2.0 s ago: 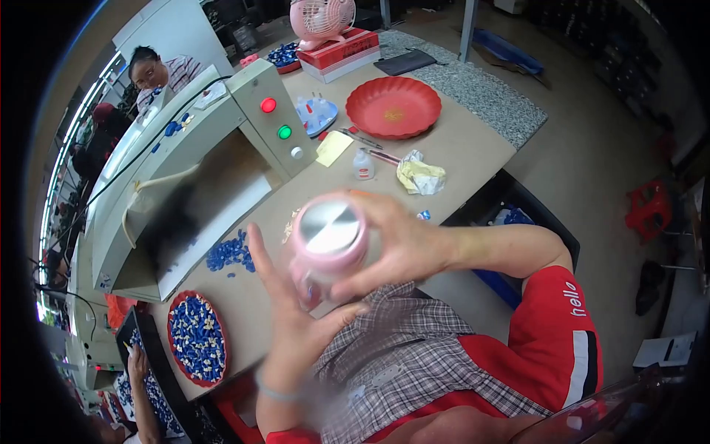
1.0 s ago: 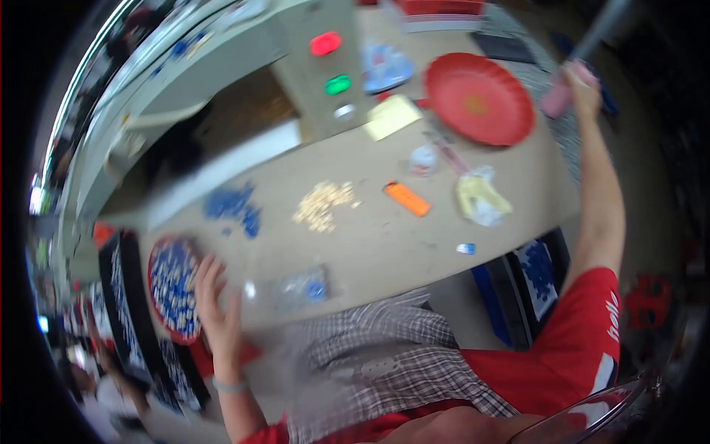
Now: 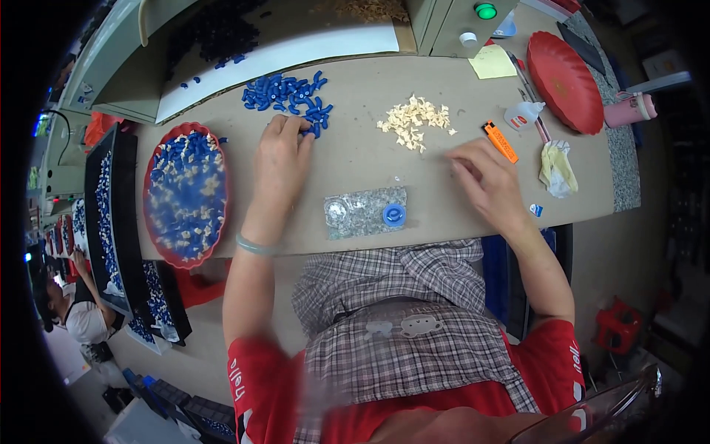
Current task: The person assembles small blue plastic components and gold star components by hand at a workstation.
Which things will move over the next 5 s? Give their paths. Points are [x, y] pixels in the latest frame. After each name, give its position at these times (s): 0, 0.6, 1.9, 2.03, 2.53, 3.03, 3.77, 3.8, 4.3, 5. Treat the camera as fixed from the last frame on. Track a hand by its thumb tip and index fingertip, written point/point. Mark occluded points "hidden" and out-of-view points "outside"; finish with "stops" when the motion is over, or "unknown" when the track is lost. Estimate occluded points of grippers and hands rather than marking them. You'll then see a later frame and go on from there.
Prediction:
small curved blue plastic piece: hidden [304, 159] [351, 228] [351, 228] [374, 234] [377, 237] [375, 243] [366, 239] hidden hidden
small cream-gold star piece: hidden [419, 145] [411, 215] [410, 215] [398, 231] [389, 238] [382, 238] [375, 236] hidden hidden
small cream-gold star piece: hidden hidden hidden hidden hidden hidden hidden hidden [408, 146] [415, 176]
left hand: [307, 137]/[303, 130] [300, 169]/[307, 152] [347, 234]/[356, 219] [349, 234]/[357, 219] [374, 241]/[378, 227] [378, 241]/[381, 227] [368, 243]/[371, 234] [364, 243]/[367, 234] [232, 190]/[230, 171] [321, 133]/[317, 124]
right hand: [458, 167]/[452, 154] [422, 149]/[428, 145] [414, 213]/[416, 204] [413, 216]/[414, 203] [402, 228]/[405, 210] [395, 233]/[395, 218] [394, 228]/[396, 214] [396, 225]/[397, 214] [414, 149]/[422, 147] [420, 177]/[421, 175]

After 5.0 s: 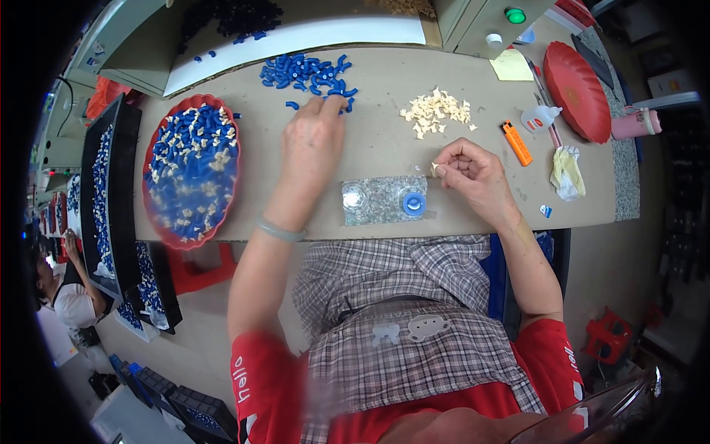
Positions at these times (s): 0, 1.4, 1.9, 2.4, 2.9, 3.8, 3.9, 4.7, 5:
small curved blue plastic piece: hidden [386, 206] [393, 211] [393, 217] [394, 218] hidden hidden hidden hidden
small cream-gold star piece: [434, 166] [422, 210] [408, 211] [403, 216] [404, 216] hidden hidden hidden hidden
small cream-gold star piece: hidden hidden hidden hidden hidden [434, 149] [436, 154] [428, 202] [427, 204]
left hand: [341, 116]/[338, 106] [374, 208]/[388, 196] [384, 211]/[395, 200] [389, 218]/[395, 207] [389, 220]/[392, 209] [333, 116]/[337, 103] [339, 114]/[343, 102] [331, 130]/[343, 120] [333, 162]/[338, 144]
right hand: [439, 168]/[440, 166] [425, 205]/[429, 195] [416, 204]/[419, 193] [409, 213]/[410, 199] [408, 212]/[411, 195] [440, 145]/[438, 142] [441, 147]/[438, 146] [432, 200]/[427, 195] [430, 204]/[432, 193]

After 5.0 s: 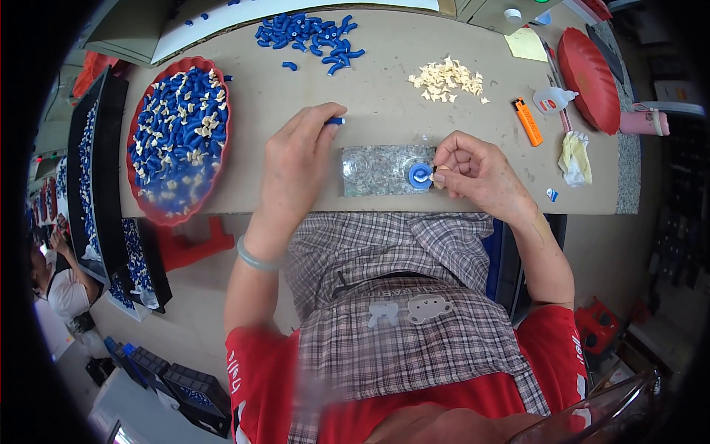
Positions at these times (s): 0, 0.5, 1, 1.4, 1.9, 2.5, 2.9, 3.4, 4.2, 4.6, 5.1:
small curved blue plastic piece: [335, 121] [376, 165] [401, 181] [404, 189] [407, 192] hidden hidden hidden hidden hidden hidden
small cream-gold star piece: [432, 178] [431, 178] [423, 185] [417, 188] [414, 188] hidden hidden hidden hidden hidden hidden
small curved blue plastic piece: [290, 65] [290, 65] [290, 65] [290, 65] [290, 65] [290, 65] [290, 65] [296, 68] [346, 123] [363, 141] [368, 156]
small cream-gold star piece: hidden hidden hidden hidden hidden hidden hidden hidden [450, 130] [449, 151] [442, 168]
left hand: [333, 128]/[339, 108] [368, 171]/[377, 157] [396, 187]/[402, 173] [402, 192]/[406, 180] [397, 189]/[405, 181] [178, 145]/[173, 120] [284, 89]/[292, 63] [290, 75]/[293, 69] [347, 126]/[348, 115] [359, 140]/[366, 130] [368, 161]/[376, 149]
right hand: [434, 178]/[438, 166] [438, 177]/[434, 159] [431, 180]/[427, 157] [423, 185]/[423, 161] [419, 187]/[425, 162] [449, 108]/[446, 100] [442, 102]/[439, 96] [440, 117]/[440, 110] [453, 125]/[445, 122] [453, 150]/[449, 147] [447, 168]/[447, 156]

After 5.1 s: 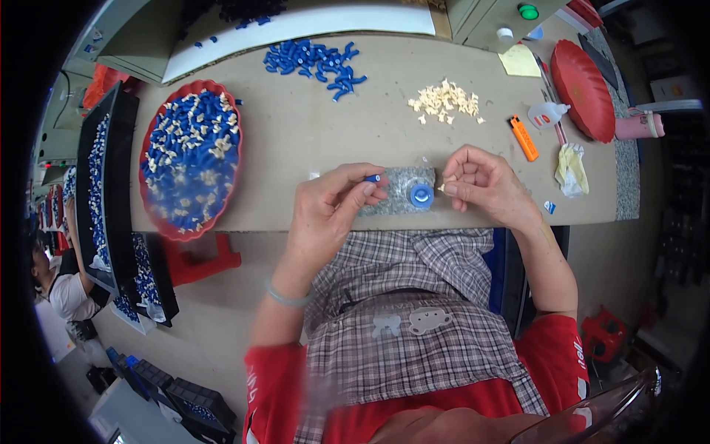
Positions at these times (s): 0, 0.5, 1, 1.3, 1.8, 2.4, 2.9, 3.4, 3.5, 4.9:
small curved blue plastic piece: [372, 179] [386, 200] [395, 206] [402, 205] [407, 209] [410, 207] hidden hidden hidden hidden
small cream-gold star piece: [442, 188] [434, 199] [432, 199] [419, 210] [418, 209] [413, 205] hidden hidden hidden hidden
small cream-gold star piece: hidden hidden hidden hidden hidden hidden hidden hidden [452, 144] [431, 198]
left hand: [372, 183]/[379, 171] [385, 207]/[393, 193] [396, 211]/[401, 197] [398, 209]/[405, 199] [403, 214]/[408, 199] [393, 205]/[401, 195] [227, 155]/[225, 130] [340, 98]/[338, 88] [340, 96]/[338, 87] [369, 191]/[379, 176]
right hand: [446, 187]/[446, 176] [437, 197]/[443, 182] [437, 199]/[442, 175] [427, 206]/[432, 182] [423, 208]/[431, 184] [418, 204]/[425, 189] [452, 129]/[456, 123] [456, 133]/[457, 132] [453, 141]/[454, 141] [436, 198]/[438, 180]

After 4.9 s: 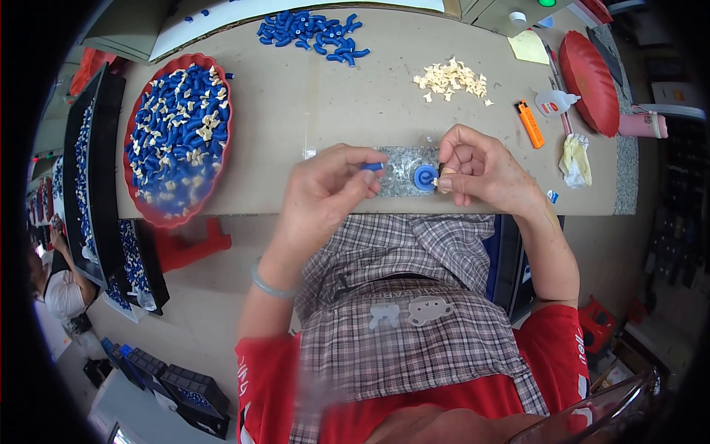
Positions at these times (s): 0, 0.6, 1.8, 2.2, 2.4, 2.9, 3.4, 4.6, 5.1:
small curved blue plastic piece: [374, 166] [407, 186] [382, 180] hidden hidden hidden hidden hidden hidden
small cream-gold star piece: [435, 181] [422, 190] [394, 178] hidden hidden hidden hidden hidden hidden
small curved blue plastic piece: hidden hidden hidden hidden hidden hidden [353, 129] [408, 191] [411, 192]
small cream-gold star piece: hidden hidden hidden hidden hidden [441, 143] [437, 180] [420, 193] [416, 190]
left hand: [369, 171]/[381, 155] [402, 188]/[411, 174] [367, 179]/[377, 166] [188, 143]/[185, 113] [292, 99]/[305, 76] [339, 67]/[346, 60] [347, 135]/[358, 118] [405, 195]/[410, 183] [396, 190]/[408, 182]
right hand: [440, 181]/[442, 162] [430, 191]/[437, 167] [424, 173]/[427, 161] [433, 109]/[434, 99] [428, 102]/[432, 97] [447, 142]/[444, 139] [441, 180]/[441, 175] [429, 190]/[426, 185] [421, 190]/[422, 189]

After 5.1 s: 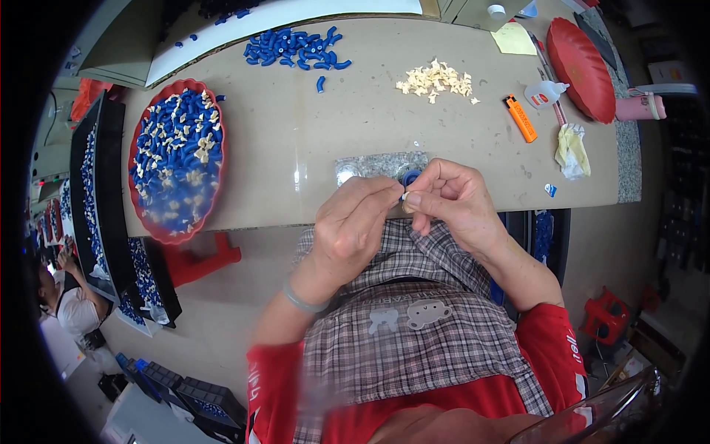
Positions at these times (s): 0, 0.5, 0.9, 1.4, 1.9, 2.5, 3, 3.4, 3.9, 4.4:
small curved blue plastic piece: [321, 84] [321, 84] [321, 84] [320, 85] [320, 111] [325, 148] [378, 178] [391, 184] [394, 189] [401, 192]
small cream-gold star piece: hidden hidden hidden [434, 158] [429, 183] [426, 183] [427, 179] [414, 186] [407, 190] [408, 189]
left hand: [386, 198]/[395, 189] [179, 176]/[175, 156] [300, 112]/[303, 95] [318, 88]/[313, 83] [316, 112]/[322, 100] [329, 150]/[329, 136] [378, 182]/[386, 168] [389, 191]/[393, 176] stops
right hand: [410, 196]/[411, 195] [447, 117]/[442, 108] [439, 101]/[441, 97] [440, 153]/[434, 151] [434, 178]/[433, 174] [434, 180]/[435, 170] [432, 174]/[435, 159] [423, 183]/[431, 168] [415, 185]/[419, 173] [413, 186]/[418, 169]

